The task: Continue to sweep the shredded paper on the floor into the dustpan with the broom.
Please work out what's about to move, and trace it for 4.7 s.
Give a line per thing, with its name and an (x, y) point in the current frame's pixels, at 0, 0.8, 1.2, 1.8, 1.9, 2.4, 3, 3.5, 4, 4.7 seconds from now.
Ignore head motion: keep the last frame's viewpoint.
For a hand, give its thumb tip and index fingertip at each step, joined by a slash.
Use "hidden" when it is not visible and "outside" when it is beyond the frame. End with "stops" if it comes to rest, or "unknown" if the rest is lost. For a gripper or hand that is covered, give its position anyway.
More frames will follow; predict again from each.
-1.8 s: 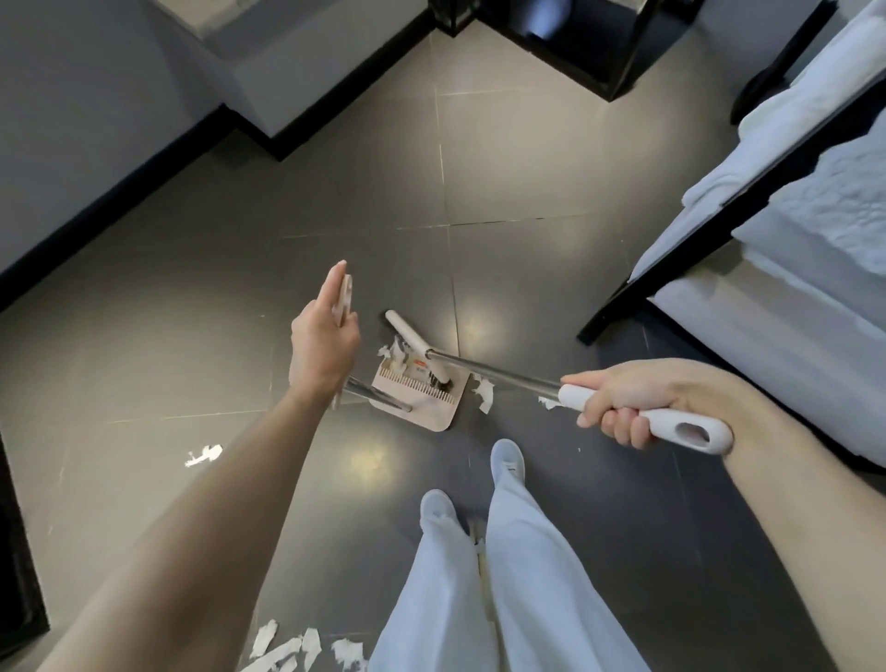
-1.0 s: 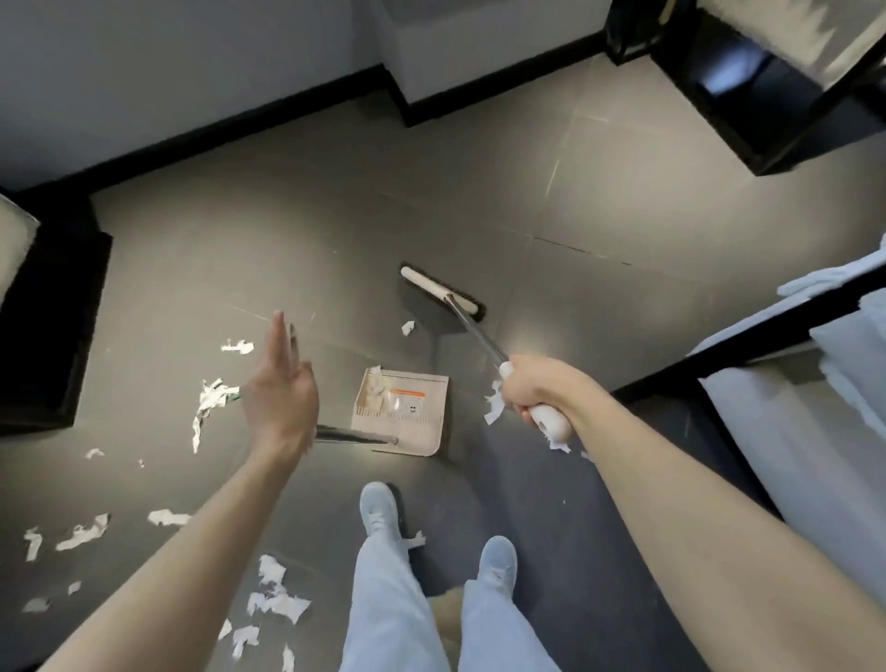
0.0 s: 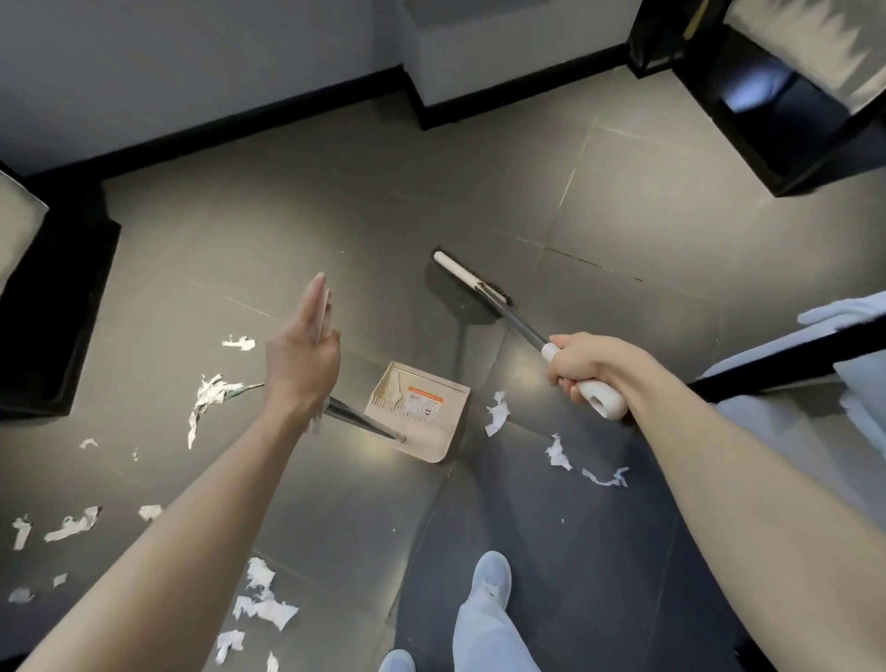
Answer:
broom with white grip: (523, 328) (527, 488) (477, 596) outside outside outside outside outside outside (540, 495)
beige long-handled dustpan: (414, 413) (374, 512) (367, 576) outside outside outside outside outside outside outside
long torn paper scrap: (497, 413) (497, 413) (470, 457) hidden hidden hidden hidden hidden hidden hidden
left hand: (329, 333)/(317, 276) (323, 437)/(329, 377) (343, 467)/(360, 422) (450, 576)/(494, 536) (476, 590)/(518, 551) (534, 582)/(575, 540) outside outside outside (379, 628)/(375, 576)
right hand: (556, 378)/(541, 346) (580, 598)/(571, 510) outside/(510, 615) outside outside outside outside outside outside (588, 564)/(573, 558)

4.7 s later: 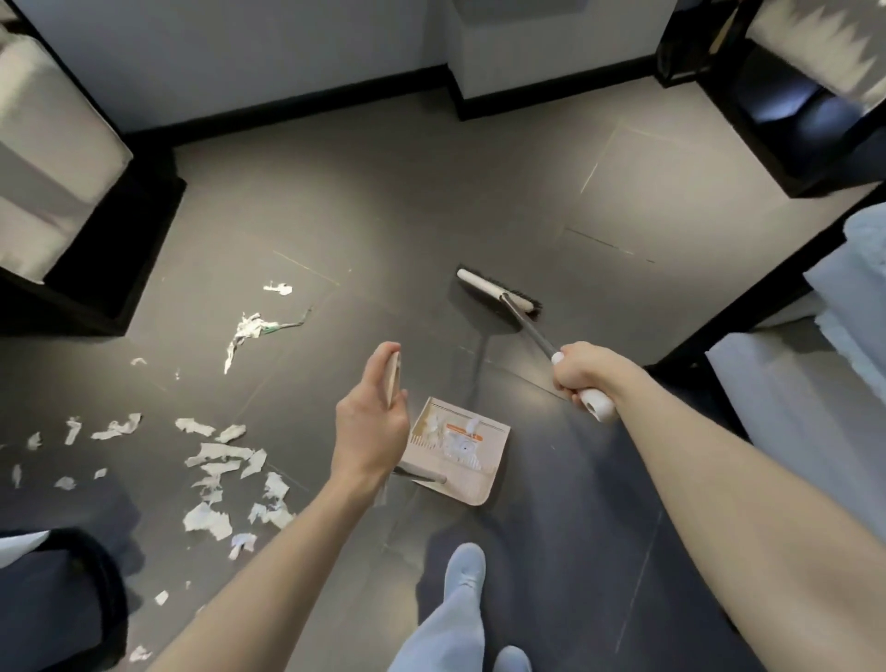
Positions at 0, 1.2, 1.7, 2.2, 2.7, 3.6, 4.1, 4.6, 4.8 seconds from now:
broom with white grip: (533, 333) (700, 641) outside outside outside outside (484, 446) (436, 659) outside
beige long-handled dustpan: (451, 452) (558, 658) outside outside outside outside (367, 645) (370, 669) outside
left hand: (396, 391)/(397, 348) (487, 543)/(501, 492) (520, 660)/(553, 615) outside outside outside (252, 633)/(232, 586) (245, 659)/(223, 605) outside
right hand: (568, 384)/(557, 389) outside outside outside outside outside (533, 507)/(518, 477) outside/(469, 652) outside

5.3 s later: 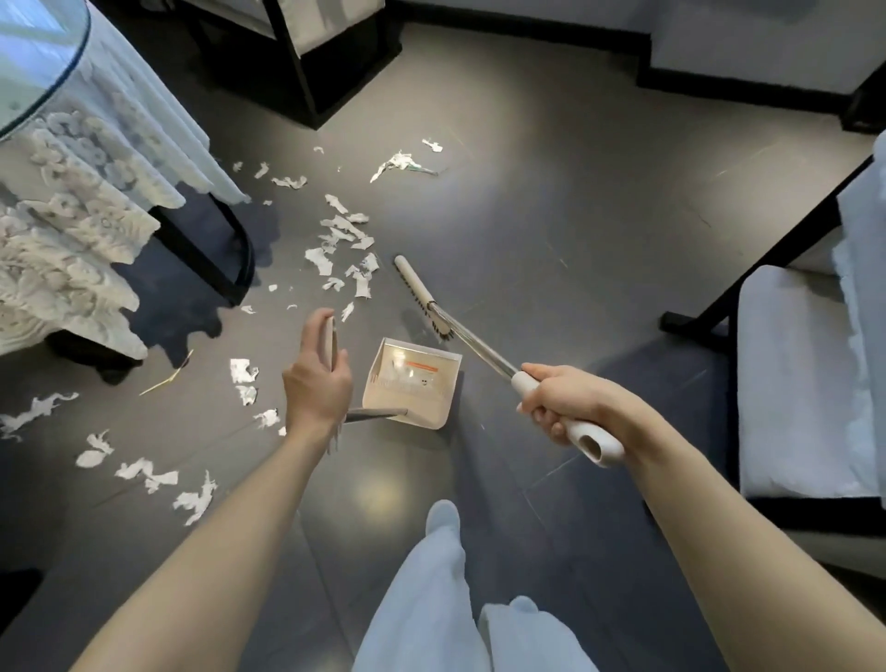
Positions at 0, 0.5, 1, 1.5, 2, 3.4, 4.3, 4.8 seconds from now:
broom with white grip: (489, 356) (551, 643) outside outside outside outside outside outside
beige long-handled dustpan: (410, 385) outside outside outside outside outside hidden hidden
left hand: (340, 348)/(330, 312) outside/(283, 633) outside outside outside outside unknown
right hand: (527, 407)/(507, 374) outside/(574, 657) outside outside outside outside outside outside

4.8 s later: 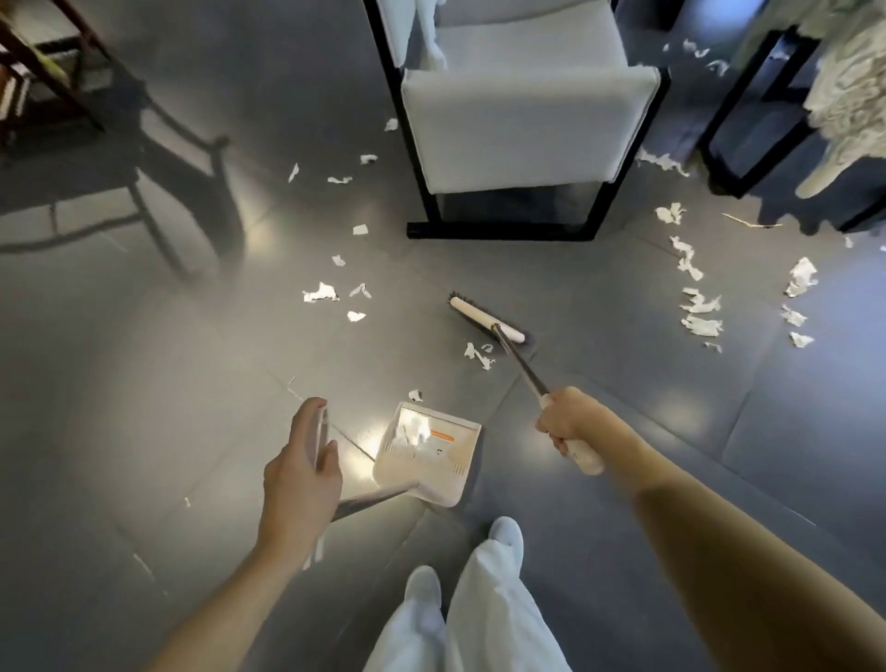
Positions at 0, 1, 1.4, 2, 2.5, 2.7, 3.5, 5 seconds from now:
broom with white grip: (523, 371) (349, 480) (176, 529) outside outside outside (233, 235) (162, 182)
beige long-handled dustpan: (425, 454) (310, 496) (157, 602) outside outside outside (149, 260) (103, 190)
large jagged paper scrap: (321, 292) (321, 292) (321, 292) (321, 292) (321, 292) (321, 292) (321, 292) (255, 292)
left hand: (332, 444)/(328, 407) (236, 461)/(218, 427) (35, 614)/outside outside outside outside (108, 218)/(104, 185) (70, 154)/(66, 124)
right hand: (546, 428)/(544, 429) (400, 526)/(384, 517) (220, 563)/(221, 554) outside outside outside (254, 271)/(245, 270) (183, 198)/(185, 190)

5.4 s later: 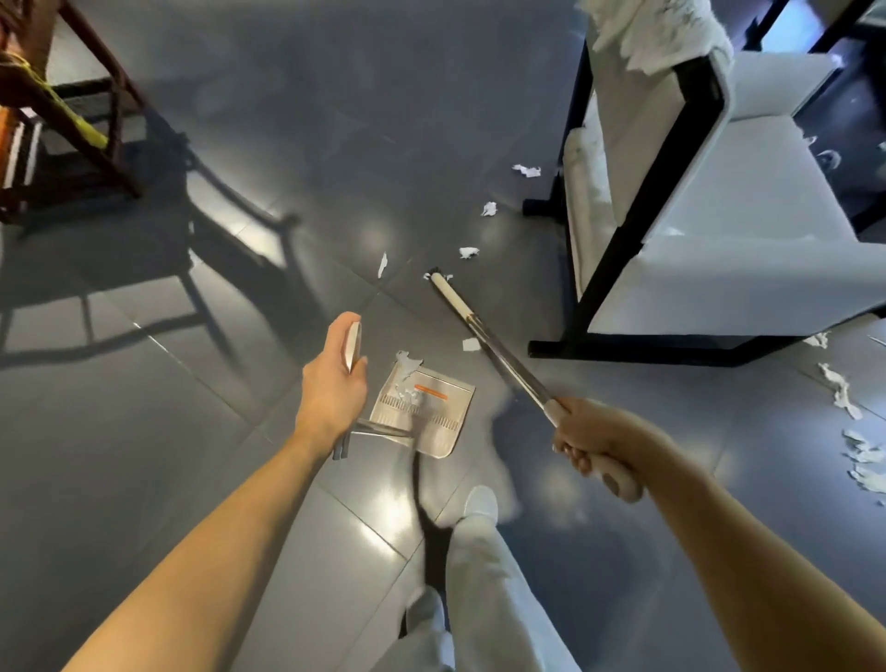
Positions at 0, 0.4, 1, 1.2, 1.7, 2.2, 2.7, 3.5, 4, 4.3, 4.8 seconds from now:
broom with white grip: (519, 371) (496, 366) (447, 254) (427, 205) (397, 174) (320, 157) (438, 94) (482, 47) outside outside outside
beige long-handled dustpan: (419, 412) (451, 348) (369, 271) (325, 212) (286, 162) (294, 145) (362, 91) (445, 36) outside outside outside
left hand: (358, 359)/(360, 319) (397, 283)/(400, 249) (297, 217)/(296, 183) (261, 154)/(263, 122) (249, 96)/(257, 67) (272, 84)/(281, 58) (338, 39)/(347, 15) outside outside outside outside
right hand: (556, 424)/(546, 426) (541, 406)/(522, 396) (473, 294)/(464, 272) (441, 246)/(442, 237) (399, 210)/(397, 208) (322, 188)/(332, 171) (433, 125)/(440, 127) (499, 61)/(494, 69) (519, 9)/(521, 17) (491, 3)/(486, 11) outside

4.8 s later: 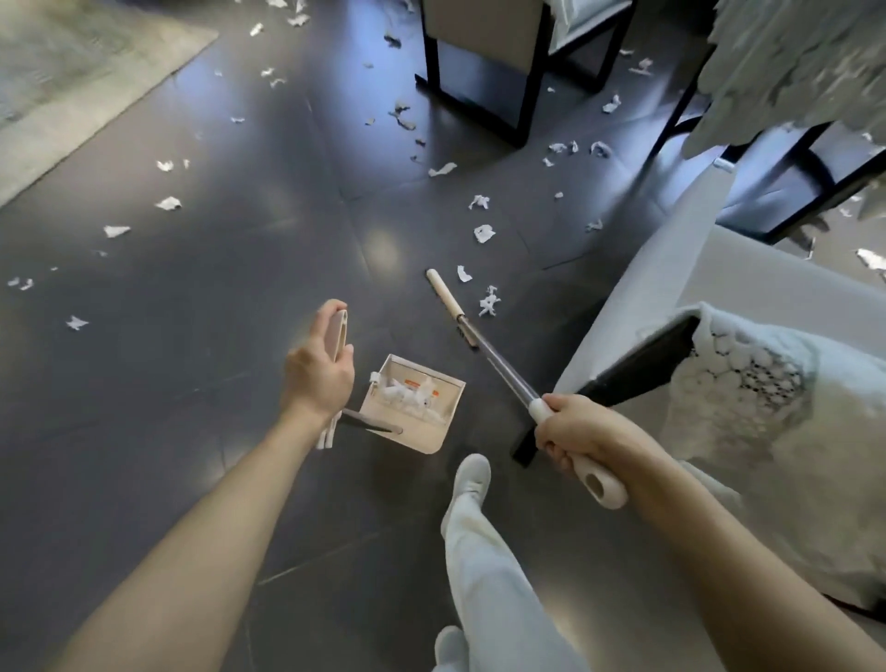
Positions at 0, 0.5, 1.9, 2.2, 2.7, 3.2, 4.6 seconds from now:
broom with white grip: (508, 376) (525, 222) (495, 61) (491, 83) (560, 45) (675, 19) outside
beige long-handled dustpan: (410, 405) (426, 228) (425, 87) (450, 78) (506, 30) outside outside
left hand: (345, 346)/(340, 308) (378, 177)/(382, 146) (412, 43)/(420, 19) (428, 26)/(434, 2) outside outside outside
right hand: (540, 436)/(529, 413) (526, 268)/(519, 263) (510, 88)/(501, 94) (515, 89)/(505, 106) (570, 62)/(570, 62) (658, 35)/(669, 34) outside

